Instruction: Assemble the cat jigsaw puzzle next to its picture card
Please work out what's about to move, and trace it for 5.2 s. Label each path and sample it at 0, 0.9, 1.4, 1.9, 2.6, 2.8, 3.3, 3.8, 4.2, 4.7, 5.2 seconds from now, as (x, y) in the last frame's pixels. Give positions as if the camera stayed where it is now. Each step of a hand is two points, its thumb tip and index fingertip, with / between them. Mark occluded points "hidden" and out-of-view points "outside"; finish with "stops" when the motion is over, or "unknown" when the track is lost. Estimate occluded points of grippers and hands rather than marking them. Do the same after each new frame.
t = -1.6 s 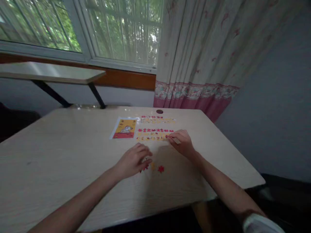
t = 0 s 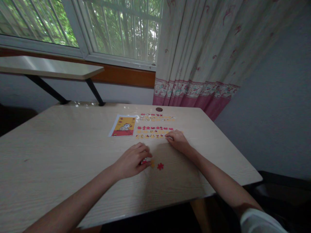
plain yellow puzzle piece: (153, 164) (152, 162) (149, 158) (153, 148) (167, 133) (167, 132) (171, 126) (180, 120) stops
red puzzle piece: (160, 166) (160, 166) (160, 166) (160, 166) (160, 166) (160, 166) (160, 166) (160, 166) (160, 166) (160, 166) (159, 160)
red puzzle piece with dark marks: (139, 166) (139, 166) (139, 166) (139, 166) (139, 166) (139, 166) (139, 166) (139, 166) (139, 166) (140, 167) (145, 168)
left hand: (151, 163)/(153, 159) (151, 165)/(154, 158) (152, 160)/(151, 160) (150, 149)/(146, 153) (140, 149)/(140, 152) (140, 150)/(140, 153) (141, 151)/(141, 154) (141, 151)/(141, 154) (141, 151)/(141, 154) (144, 166)/(146, 162) (149, 164)/(152, 157)
right hand: (167, 138)/(165, 138) (160, 151)/(158, 152) (159, 154)/(157, 153) (156, 150)/(156, 149) (171, 132)/(170, 132) (171, 132)/(170, 132) (175, 127)/(174, 126) (182, 121)/(181, 121) (182, 121)/(181, 120) (164, 153)/(162, 150) (161, 163)/(159, 160)

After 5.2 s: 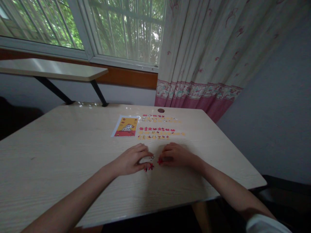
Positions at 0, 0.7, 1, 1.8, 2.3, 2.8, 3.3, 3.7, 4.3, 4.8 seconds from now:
red puzzle piece: (160, 161) (157, 159) (155, 157) (157, 147) (166, 137) (168, 114) (167, 116) stops
left hand: (150, 165)/(154, 158) (153, 160)/(153, 163) (152, 158)/(150, 161) (150, 150)/(150, 153) (147, 153)/(149, 153) (148, 156)/(151, 157) (149, 156)/(151, 158) (149, 155)/(152, 154) stops
right hand: (162, 164)/(160, 161) (159, 161)/(157, 160) (157, 158)/(156, 156) (162, 147)/(161, 148) (168, 138)/(168, 139) (170, 114)/(170, 114) (168, 116)/(168, 116) (168, 116)/(168, 116) (162, 146)/(161, 146) (156, 158)/(152, 155)

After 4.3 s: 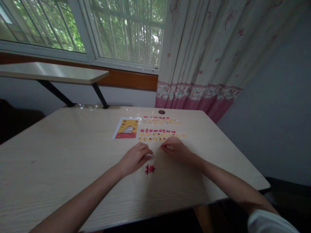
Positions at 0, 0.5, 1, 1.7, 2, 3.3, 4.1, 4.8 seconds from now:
white patterned puzzle piece: (151, 156) (152, 156) (153, 159) (167, 140) (167, 140) (181, 120) stops
red puzzle piece: (152, 169) (152, 169) (152, 169) (152, 169) (152, 169) (152, 169) (152, 166) (155, 162)
left hand: (151, 156)/(153, 156) (151, 157)/(152, 156) (151, 159)/(154, 159) (146, 156)/(148, 158) (146, 156)/(147, 158) (147, 157)/(148, 160) (153, 170)/(152, 167) (154, 159)/(153, 163)
right hand: (163, 148)/(163, 148) (157, 160)/(154, 157) (157, 160)/(156, 159) (171, 140)/(170, 141) (170, 141)/(169, 142) (183, 120)/(182, 120) (156, 168)/(156, 166) (155, 166)/(156, 165)

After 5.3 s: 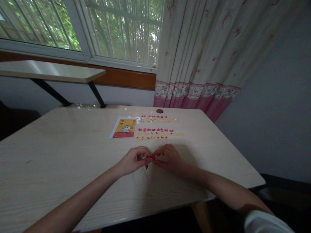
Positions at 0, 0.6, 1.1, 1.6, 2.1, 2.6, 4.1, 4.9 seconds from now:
red puzzle piece: (153, 157) (163, 142) (174, 129) (178, 130) stops
red puzzle piece with dark marks: (147, 166) (147, 166) (147, 162) (150, 160) (149, 160) (151, 160) (165, 138) (171, 117)
left hand: (152, 159)/(150, 162) (149, 159)/(144, 161) (149, 166)/(145, 162) (147, 161)/(148, 161) (149, 161)/(149, 162) (150, 160)/(148, 161) (145, 156)/(145, 157) (144, 155)/(145, 157)
right hand: (153, 162)/(155, 157) (166, 142)/(165, 143) (177, 129)/(176, 129) (179, 131)/(179, 131) (172, 135)/(172, 135) (155, 161)/(155, 160) (169, 139)/(168, 139) (172, 117)/(172, 118)

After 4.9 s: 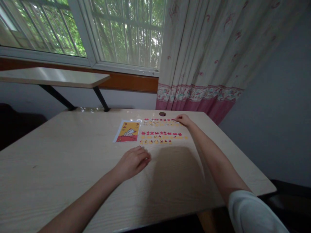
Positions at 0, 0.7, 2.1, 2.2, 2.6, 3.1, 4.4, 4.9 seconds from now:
cat picture card: (128, 131) (128, 131) (128, 131) (128, 131) (128, 132) (125, 138) (125, 143) (124, 143)
left hand: (148, 160)/(148, 161) (148, 160)/(149, 161) (125, 139)/(126, 138) (118, 136)/(118, 135) (114, 138)/(116, 134) (116, 139)/(117, 132) (116, 144)/(116, 136) (116, 143)/(116, 135)
right hand: (174, 120)/(175, 121) (175, 120)/(175, 120) (171, 152)/(170, 154) (170, 153)/(170, 155) (171, 152)/(170, 154) (173, 148)/(173, 151) (178, 141)/(175, 138) (178, 145)/(177, 144)

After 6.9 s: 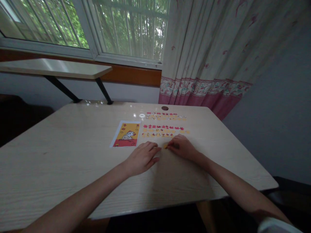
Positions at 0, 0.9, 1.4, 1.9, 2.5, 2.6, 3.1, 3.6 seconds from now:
yellow puzzle piece with red tip: (166, 147) (158, 148) (154, 146) stops
yellow puzzle piece with dark red mark: (167, 135) (167, 135) (167, 136) (169, 142) (176, 150) stops
left hand: (158, 159)/(162, 151) (154, 157)/(158, 149) (151, 152)/(153, 147) stops
right hand: (169, 148)/(169, 147) (166, 152)/(161, 147) (170, 150)/(166, 144) (170, 148)/(167, 147) (178, 145)/(175, 145) (180, 145)/(174, 144) (178, 148)/(179, 148) (179, 150)/(179, 148)

